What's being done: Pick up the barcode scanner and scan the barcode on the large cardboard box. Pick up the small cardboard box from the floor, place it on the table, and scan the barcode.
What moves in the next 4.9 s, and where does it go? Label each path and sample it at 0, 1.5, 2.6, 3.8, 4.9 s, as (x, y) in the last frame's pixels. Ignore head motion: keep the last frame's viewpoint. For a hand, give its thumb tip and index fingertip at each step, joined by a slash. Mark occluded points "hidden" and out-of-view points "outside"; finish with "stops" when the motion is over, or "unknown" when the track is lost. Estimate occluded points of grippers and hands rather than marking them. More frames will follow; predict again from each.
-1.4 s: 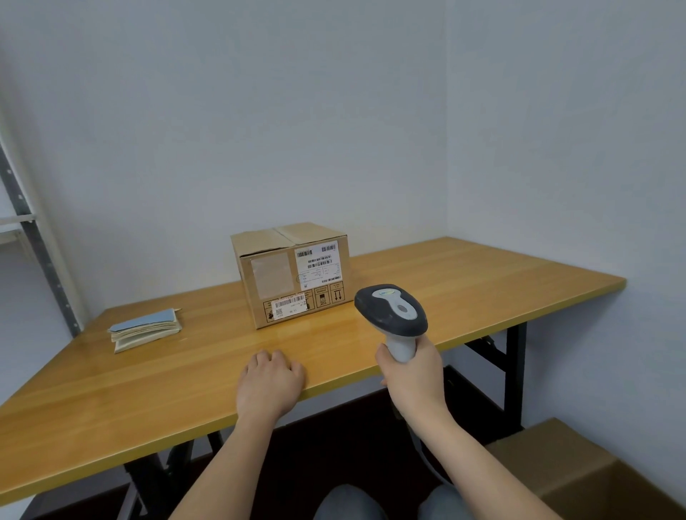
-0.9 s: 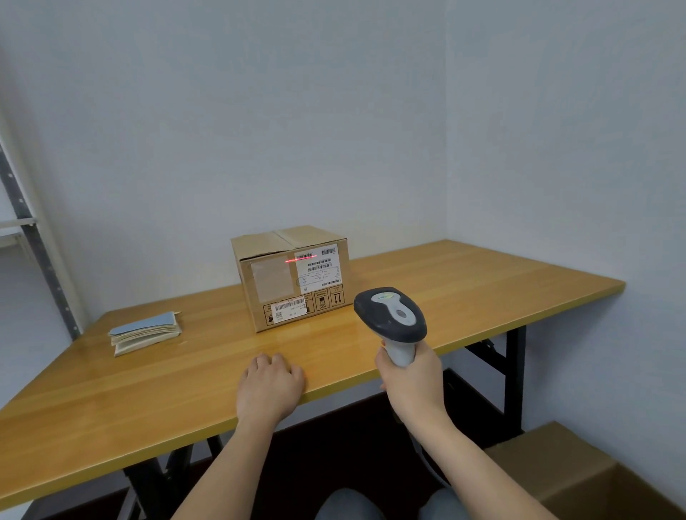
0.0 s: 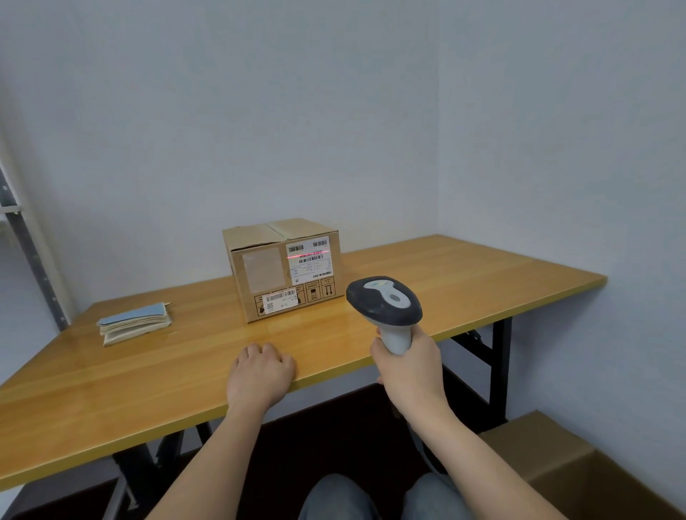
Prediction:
gray handheld barcode scanner: (390, 318) (389, 315) (403, 303) (394, 288) (387, 289)
left hand: (282, 349)/(272, 354) (281, 349)/(273, 355) (289, 344)/(285, 344) (366, 306)/(365, 308) (496, 324)/(512, 325)
right hand: (377, 339)/(379, 338) (378, 338)/(383, 338) (400, 329)/(409, 298) (398, 300)/(395, 269) (528, 345)/(526, 304)

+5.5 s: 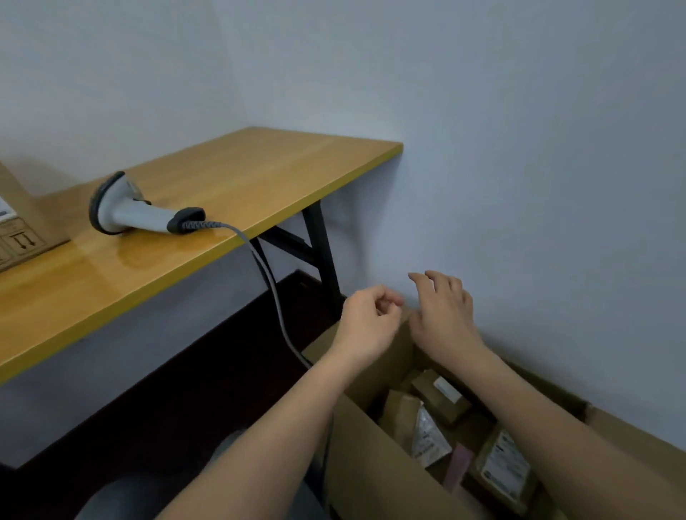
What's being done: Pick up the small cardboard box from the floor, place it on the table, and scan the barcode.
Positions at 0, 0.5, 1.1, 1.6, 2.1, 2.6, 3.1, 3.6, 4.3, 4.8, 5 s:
small taped cardboard box with shipping label: (401, 418) (401, 418) (393, 415) (400, 411) (417, 407) (413, 376) (418, 343) (417, 311) (256, 240) outside outside
left hand: (393, 305)/(405, 303) (385, 366)/(393, 363) (368, 391)/(366, 374) (366, 390)/(368, 382) (370, 393)/(376, 387) (373, 384)/(381, 377) (375, 338)/(364, 320) (361, 269)/(364, 277) (213, 210)/(223, 211) outside outside
right hand: (418, 308)/(412, 271) (410, 373)/(410, 341) (392, 412)/(398, 395) (369, 423)/(378, 405) (398, 425)/(405, 394) (404, 402)/(426, 353) (425, 369)/(425, 301) (437, 331)/(404, 243) (312, 255)/(274, 145) (77, 227)/(114, 153) (10, 275)/(28, 200)

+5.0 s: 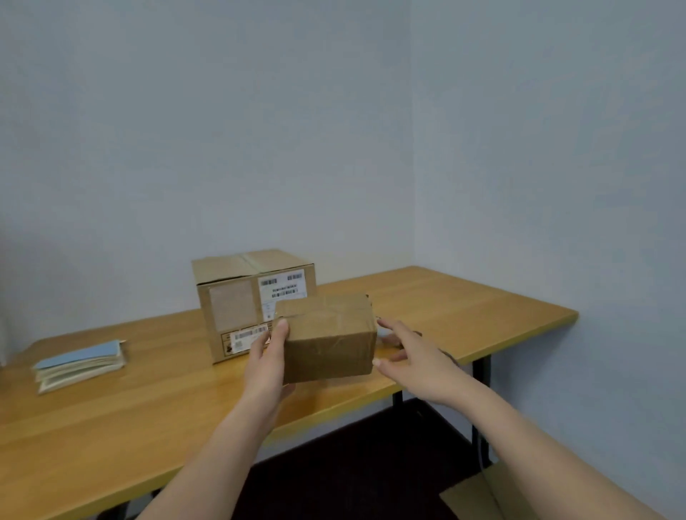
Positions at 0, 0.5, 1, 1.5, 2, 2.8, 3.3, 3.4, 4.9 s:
small taped cardboard box with shipping label: (325, 337) (262, 353) (264, 352) (256, 344) (276, 336) (294, 325) (291, 322) (290, 323) (282, 351)
left hand: (281, 319)/(275, 329) (201, 330)/(212, 347) (190, 347)/(203, 355) (193, 347)/(201, 354) (222, 335)/(221, 329) (258, 360)/(258, 332) (248, 350)/(249, 338) (244, 342)/(247, 342) (236, 328)/(238, 336)
right hand: (371, 357)/(375, 315) (317, 370)/(320, 345) (329, 332)/(320, 343) (320, 347)/(298, 332) (316, 326)/(307, 338) (324, 325)/(336, 303) (334, 324)/(336, 304) (334, 325)/(333, 306) (322, 324)/(314, 321)

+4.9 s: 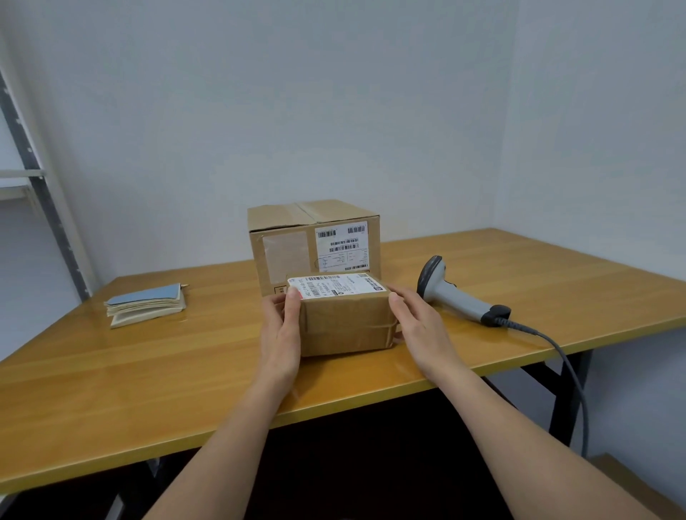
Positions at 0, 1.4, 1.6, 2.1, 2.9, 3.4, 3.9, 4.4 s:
gray handheld barcode scanner: (452, 296) (452, 296) (452, 296) (440, 289) (431, 278) (463, 290) (482, 302) (493, 301)
small taped cardboard box with shipping label: (341, 314) (346, 303) (341, 301) (340, 291) stops
left hand: (291, 284)/(293, 292) (322, 309)/(298, 287) (323, 310)/(291, 283) (315, 301)/(286, 261) (346, 317)/(302, 263) (343, 319)/(296, 262) (340, 314)/(292, 262) (339, 315)/(291, 262)
right hand: (391, 287)/(380, 283) (381, 296)/(396, 257) (392, 316)/(400, 268) (447, 309)/(459, 287) (409, 297)/(421, 301) (424, 312)/(434, 312) (444, 321)/(449, 328) (457, 324)/(460, 328)

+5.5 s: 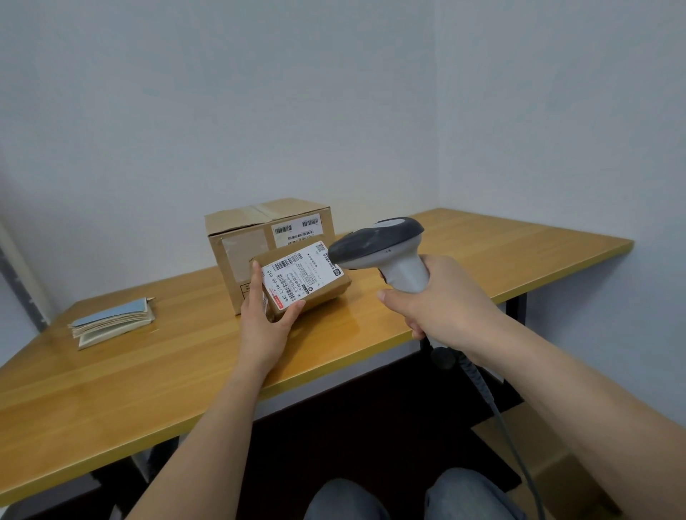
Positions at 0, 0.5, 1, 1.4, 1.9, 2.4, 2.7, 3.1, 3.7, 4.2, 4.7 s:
gray handheld barcode scanner: (400, 264) (405, 264) (410, 264) (417, 265) (424, 271) (427, 267) (429, 267) (414, 264) (388, 271) (375, 269) (387, 266)
small taped cardboard box with shipping label: (302, 277) (302, 277) (301, 276) (301, 277) (301, 277) (300, 277) (300, 277) (301, 279) (297, 275) (303, 280) (288, 254)
left hand: (301, 299)/(251, 257) (302, 299)/(251, 258) (301, 298)/(251, 258) (301, 299)/(250, 258) (302, 299)/(251, 258) (302, 299)/(251, 258) (302, 299)/(251, 258) (301, 297)/(250, 258) (292, 290)/(242, 260) (289, 290)/(251, 267) (280, 276)/(241, 258)
right hand: (378, 287)/(391, 289) (382, 286)/(395, 289) (387, 286)/(391, 285) (395, 288)/(398, 289) (400, 291)/(405, 295) (403, 287)/(410, 293) (404, 288)/(411, 293) (408, 288)/(413, 249) (397, 285)/(397, 255) (365, 282)/(373, 257) (322, 269)/(313, 241)

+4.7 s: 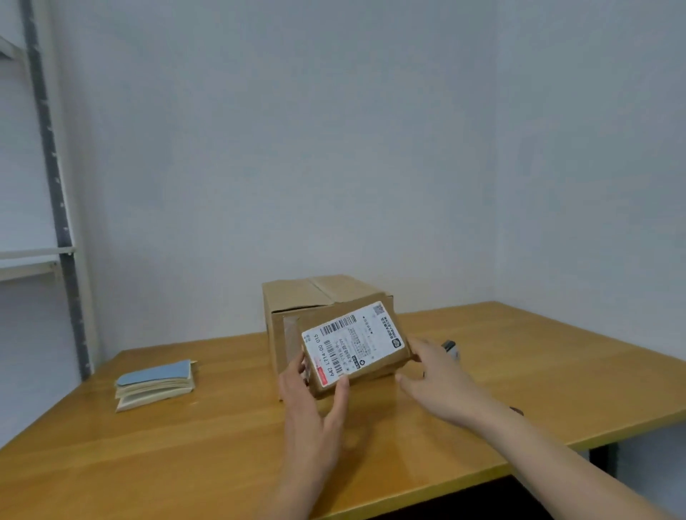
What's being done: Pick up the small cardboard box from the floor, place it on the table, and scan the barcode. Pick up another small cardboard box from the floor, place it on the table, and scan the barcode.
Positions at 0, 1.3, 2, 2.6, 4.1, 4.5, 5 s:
small taped cardboard box with shipping label: (353, 344) (322, 275) (322, 275) (322, 275) hidden hidden hidden
left hand: (350, 375)/(308, 345) (304, 302)/(287, 284) (422, 267)/(418, 259) (681, 364)/(681, 361) outside outside outside
right hand: (393, 370)/(383, 336) (368, 312)/(367, 275) (514, 304)/(492, 277) outside outside outside outside

